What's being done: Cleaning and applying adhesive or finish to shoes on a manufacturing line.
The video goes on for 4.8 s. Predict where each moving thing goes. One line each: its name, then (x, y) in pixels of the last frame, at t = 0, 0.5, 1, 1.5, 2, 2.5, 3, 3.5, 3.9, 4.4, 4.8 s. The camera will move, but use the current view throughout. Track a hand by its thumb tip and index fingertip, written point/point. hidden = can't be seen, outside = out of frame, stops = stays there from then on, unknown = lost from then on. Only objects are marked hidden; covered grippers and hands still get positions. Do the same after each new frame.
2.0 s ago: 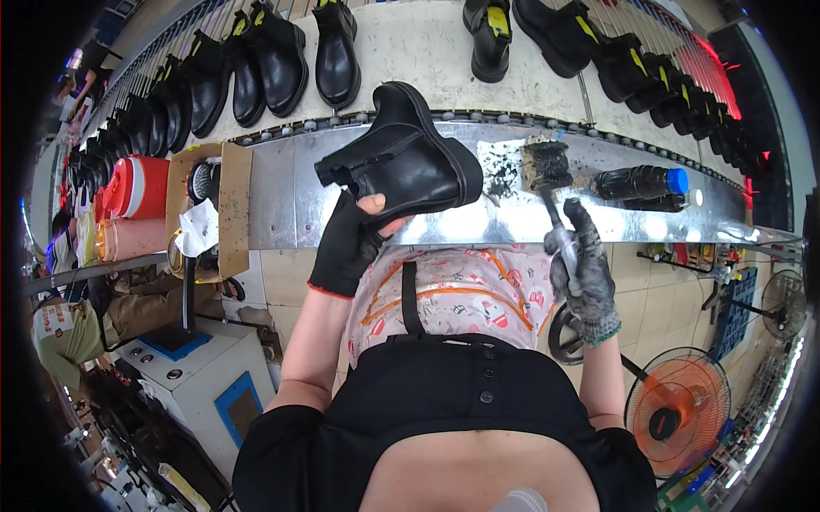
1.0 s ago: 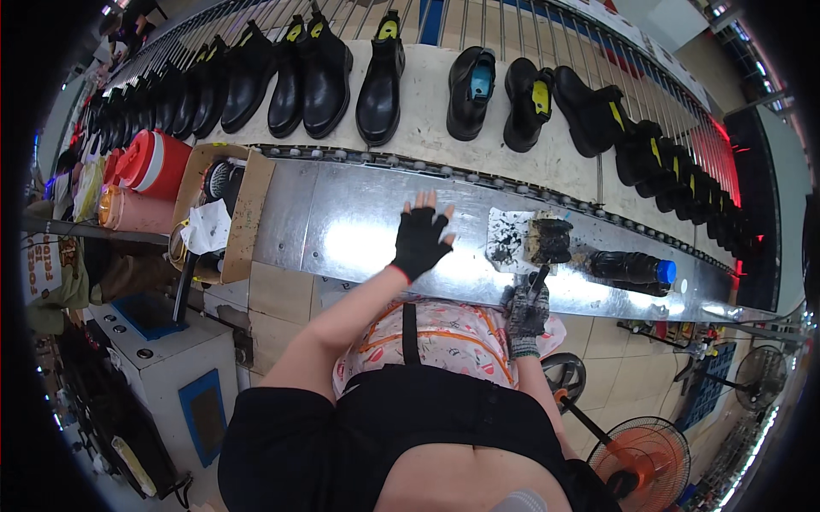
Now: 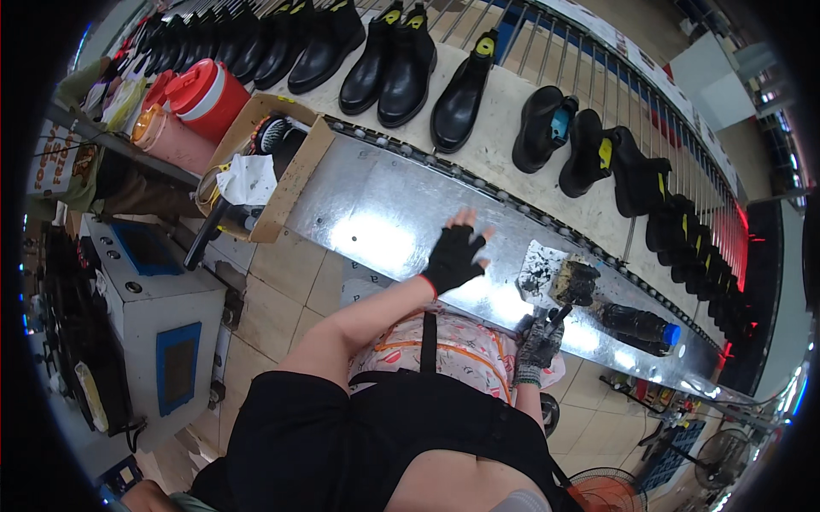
black ankle boot with yellow insole: (461, 97) (461, 97) (462, 96) (442, 207) (439, 226) (499, 254) (530, 271) (531, 273) (521, 265) (449, 210) (434, 202)
small applicator brush: (557, 321) (554, 325) (556, 323) (558, 321) (562, 328) (581, 329) (566, 299) (557, 287) (561, 287) (495, 253) (487, 270)
left hand: (485, 260)/(490, 226) (480, 129)/(459, 90) (483, 129)/(448, 102) (436, 244)/(426, 206) (472, 126)/(483, 161) (420, 156)/(458, 211) (437, 186)/(469, 239) (431, 189)/(467, 240) (424, 170)/(463, 225) (352, 116)/(407, 164) (335, 117)/(387, 152)
right hand: (542, 314)/(548, 312) (539, 323)/(547, 317) (544, 308)/(545, 307) (543, 319)/(549, 315) (560, 336)/(578, 325) (567, 341)/(576, 332) (557, 339)/(562, 300) (556, 331)/(551, 297) (557, 332)/(554, 299) (510, 279)/(490, 264) (492, 278)/(480, 266)

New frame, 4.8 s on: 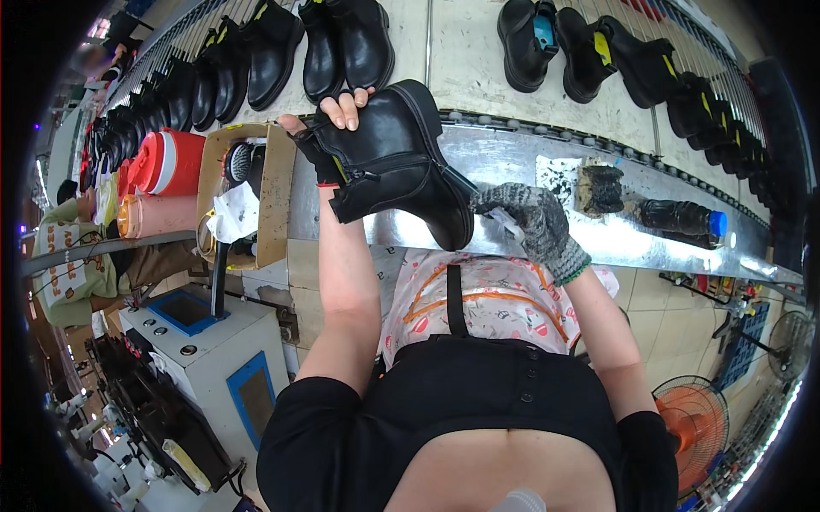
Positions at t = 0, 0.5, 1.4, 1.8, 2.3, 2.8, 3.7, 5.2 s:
black ankle boot with yellow insole: (395, 160) (400, 157) (425, 151) (431, 164) (449, 197) (486, 220) (502, 216) (491, 19)
small applicator brush: (487, 206) (508, 226) (541, 221) (548, 215) (548, 211) (542, 235) (571, 281) hidden
left hand: (275, 123)/(336, 131) (277, 107)/(337, 114) (336, 82)/(342, 78) (349, 112)/(327, 109) (396, 198)/(350, 186) (461, 265)/(449, 226) (484, 247)/(475, 225) (517, 36)/(484, 7)
right hand: (495, 212)/(479, 204) (527, 228)/(502, 224) (587, 201)/(543, 208) (599, 201)/(547, 206) (585, 200)/(545, 203) (556, 235)/(535, 229) (580, 302)/(567, 285) (581, 231)/(578, 217)

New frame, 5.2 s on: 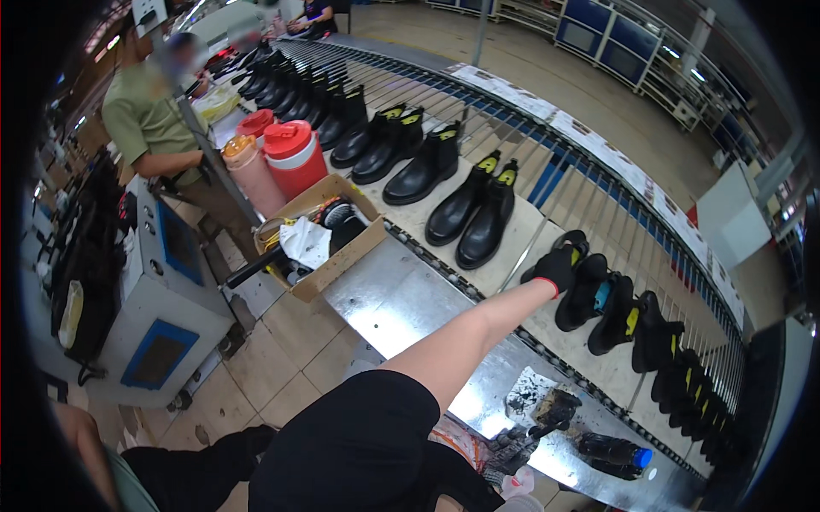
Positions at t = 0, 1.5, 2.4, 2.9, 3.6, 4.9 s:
black ankle boot with yellow insole: (564, 256) (538, 262) stops
small applicator brush: hidden (512, 351) (514, 351) (513, 347) (545, 415) (510, 349)
left hand: (572, 276)/(565, 243) (477, 332)/(478, 302) unknown
right hand: (527, 440)/(531, 429) (499, 350)/(498, 351) (498, 353)/(499, 352) (497, 352)/(498, 350) (534, 396)/(527, 393) (494, 348)/(495, 347)

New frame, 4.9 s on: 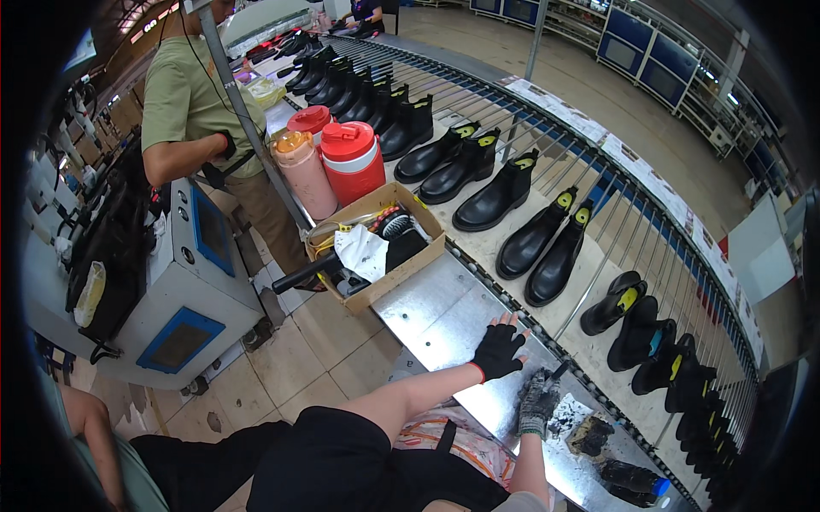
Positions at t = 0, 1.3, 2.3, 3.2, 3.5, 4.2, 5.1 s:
black ankle boot with yellow insole: (559, 260) (559, 260) (559, 260) (559, 260) (559, 260) (559, 260) (535, 297)
small applicator brush: (553, 378) (552, 377) (555, 373) (554, 449) (576, 398) (545, 391) (538, 381)
right hand: (539, 375)/(539, 374) (539, 373)/(541, 372) (538, 371)/(538, 370) (550, 435)/(540, 435) (554, 395)/(554, 395) (529, 387)/(531, 389) (526, 382)/(531, 378)

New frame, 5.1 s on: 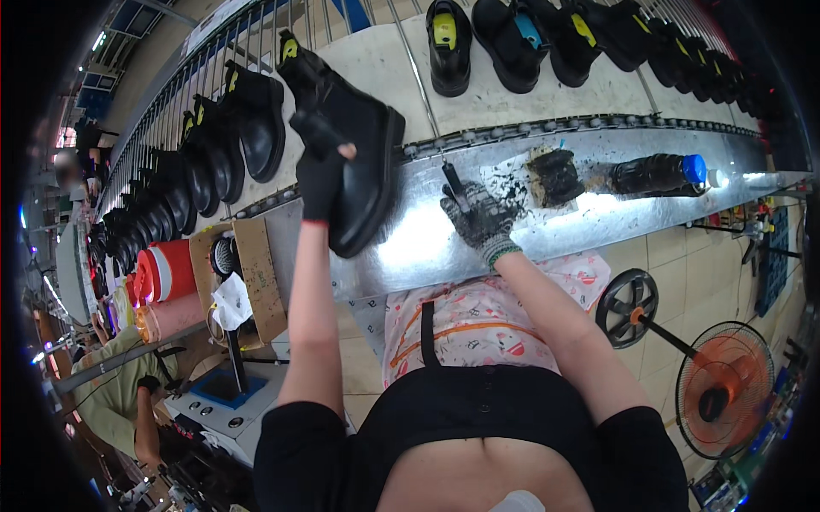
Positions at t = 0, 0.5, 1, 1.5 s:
black ankle boot with yellow insole: (348, 147) (396, 225) stops
small applicator brush: (456, 187) (463, 175) (486, 190) (560, 239)
left hand: (350, 147)/(333, 140) (371, 285)/(346, 243) (328, 228)/(325, 191) (333, 129)/(373, 147)
right hand: (444, 203)/(449, 191) (450, 195)/(454, 185) (476, 211)/(490, 178) (556, 255)/(559, 234)

